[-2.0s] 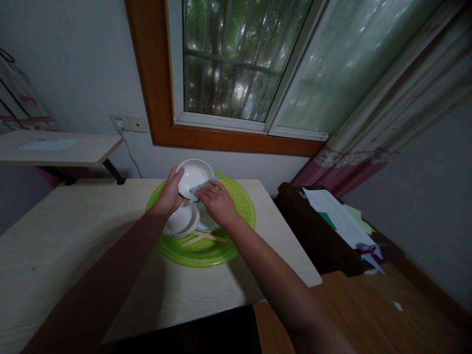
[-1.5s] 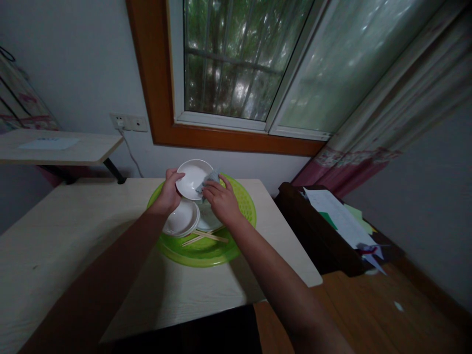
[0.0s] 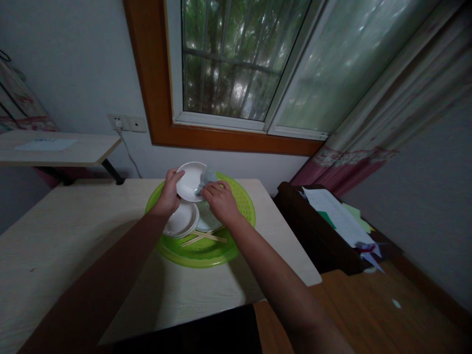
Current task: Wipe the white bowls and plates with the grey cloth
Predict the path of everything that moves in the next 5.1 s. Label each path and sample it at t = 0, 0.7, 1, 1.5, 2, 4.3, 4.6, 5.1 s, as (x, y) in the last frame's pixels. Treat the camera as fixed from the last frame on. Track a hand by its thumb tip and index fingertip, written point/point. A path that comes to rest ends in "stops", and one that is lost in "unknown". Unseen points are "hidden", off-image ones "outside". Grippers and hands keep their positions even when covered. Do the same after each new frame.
small white bowl: (192, 181) (189, 176) (188, 174) (188, 174) (194, 186) (178, 222) stops
grey cloth: (206, 180) (201, 187) (199, 189) (220, 185) (214, 195) (215, 209) (218, 205) (218, 202)
white plate with floral rim: (208, 218) (208, 218) (208, 218) (208, 218) (208, 218) (206, 209) (210, 201) (211, 195)
right hand: (203, 197)/(201, 197) (197, 204)/(192, 199) (204, 197)/(196, 192) (219, 182)/(221, 176) (217, 191)/(214, 188) (221, 200)/(221, 198) (226, 194)/(226, 192) (229, 192)/(229, 190)

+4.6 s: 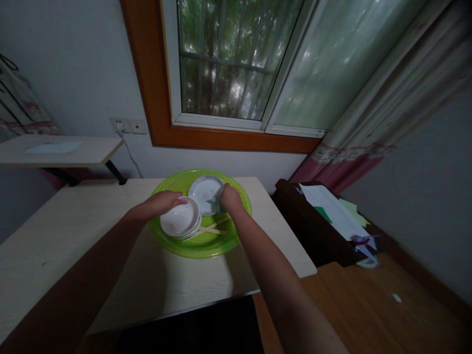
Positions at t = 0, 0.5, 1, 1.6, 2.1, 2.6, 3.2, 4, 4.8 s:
grey cloth: (217, 202) (217, 200) (216, 196) (210, 193) (200, 185) (179, 194) (194, 171) (174, 189) (192, 197)
white plate with floral rim: (206, 195) (208, 189) (205, 180) (192, 176) (188, 181) (182, 182) (179, 185) (182, 184) (177, 187)
left hand: (186, 202)/(182, 205) (187, 202)/(183, 203) (183, 184)/(182, 187) (172, 175)/(177, 183) (168, 181)/(173, 183) (164, 181)/(169, 178) (164, 178)/(172, 180) stops
right hand: (224, 191)/(224, 190) (227, 190)/(227, 188) (225, 185)/(222, 184) (217, 177)/(217, 179) (206, 188)/(206, 185) (191, 209)/(176, 207) (195, 183)/(190, 178) (174, 199)/(171, 196) (198, 199)/(199, 200)

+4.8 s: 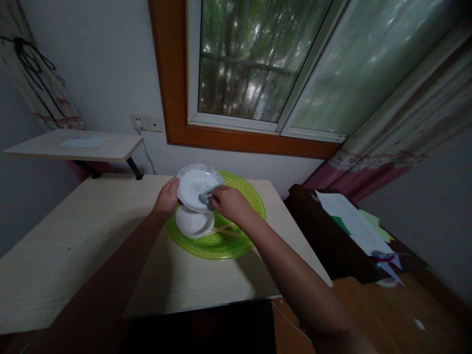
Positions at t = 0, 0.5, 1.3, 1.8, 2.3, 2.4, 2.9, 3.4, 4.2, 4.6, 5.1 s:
grey cloth: (206, 197) (187, 187) (201, 198) (193, 192) (213, 179) (218, 186) (201, 201) (189, 186) (201, 201) (187, 192) (213, 177)
right hand: (212, 200)/(213, 201) (192, 188)/(183, 185) (212, 207)/(208, 192) (195, 205)/(186, 202) (214, 187)/(210, 185) (223, 195)/(220, 196) (204, 217)/(196, 211) (195, 194)/(187, 185) (202, 213)/(200, 208) (190, 199)/(183, 193) (217, 185)/(212, 182)

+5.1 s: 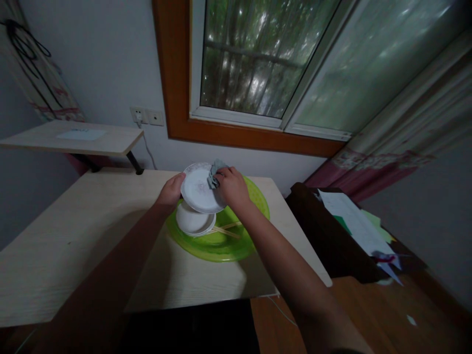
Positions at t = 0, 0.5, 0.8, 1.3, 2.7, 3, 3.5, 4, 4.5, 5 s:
grey cloth: (215, 174) (201, 198) (191, 190) (213, 177) (207, 170) (218, 181) (197, 199) (193, 178) (216, 178) (195, 197)
right hand: (219, 182)/(214, 179) (207, 208)/(197, 207) (194, 194)/(185, 190) (219, 184)/(216, 183) (210, 177)/(208, 175) (222, 188)/(223, 190) (202, 205)/(199, 206) (195, 182)/(194, 182) (223, 184)/(221, 185) (201, 204)/(198, 206)

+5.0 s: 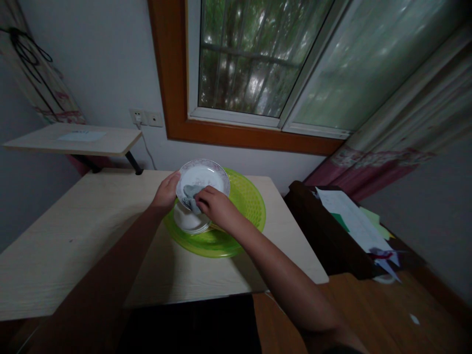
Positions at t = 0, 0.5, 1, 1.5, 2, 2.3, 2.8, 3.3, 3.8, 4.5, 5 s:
grey cloth: (192, 196) (186, 194) (216, 193) (212, 191) (183, 190) (191, 173) (214, 181) (204, 204) (231, 191) stops
white plate with floral rim: (203, 184) (203, 184) (203, 186) (200, 185) (204, 185) (203, 192) (201, 187) (200, 184) (202, 184) (216, 188) (215, 204)
left hand: (180, 173)/(189, 172) (180, 173)/(187, 173) (183, 173)/(191, 171) (181, 172)/(188, 173) (182, 174)/(188, 177) (185, 175)/(192, 176) (181, 173)/(189, 173) (178, 171)/(186, 173) (181, 171)/(188, 173) (200, 178)/(198, 172) (208, 182)/(206, 181)
right hand: (198, 202)/(195, 204) (187, 205)/(182, 201) (223, 199)/(216, 199) (218, 196)/(217, 196) (184, 191)/(179, 186) (195, 174)/(191, 172) (222, 187)/(219, 187) (213, 210)/(210, 206) (236, 187)/(231, 191) (232, 183)/(231, 185) (225, 185)/(223, 187)

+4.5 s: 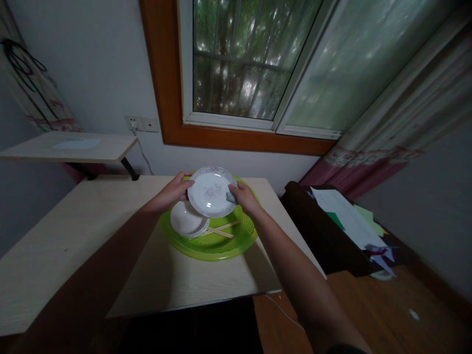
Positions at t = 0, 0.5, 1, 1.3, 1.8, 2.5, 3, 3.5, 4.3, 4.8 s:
grey cloth: (232, 196) (229, 196) (232, 182) (237, 180) (213, 187) (206, 194) (206, 178) (212, 186) (196, 176) (205, 201)
white plate with floral rim: (212, 192) (211, 207) (206, 191) (200, 186) (198, 184) (194, 183) (199, 193) (200, 192) (203, 195) (199, 192)
left hand: (196, 182)/(194, 176) (204, 186)/(203, 185) (193, 177)/(197, 177) (184, 178)/(188, 173) (180, 177)/(182, 178) (177, 173)/(180, 177) (188, 177)/(191, 179) (188, 176)/(190, 178) (188, 175)/(194, 178) (181, 174)/(186, 178)
right hand: (229, 186)/(227, 188) (221, 188)/(220, 190) (234, 173)/(231, 176) (238, 176)/(242, 169) (214, 193)/(213, 193) (211, 198)/(207, 199) (214, 184)/(209, 181) (221, 191)/(218, 193) (205, 184)/(199, 180) (213, 203)/(209, 203)

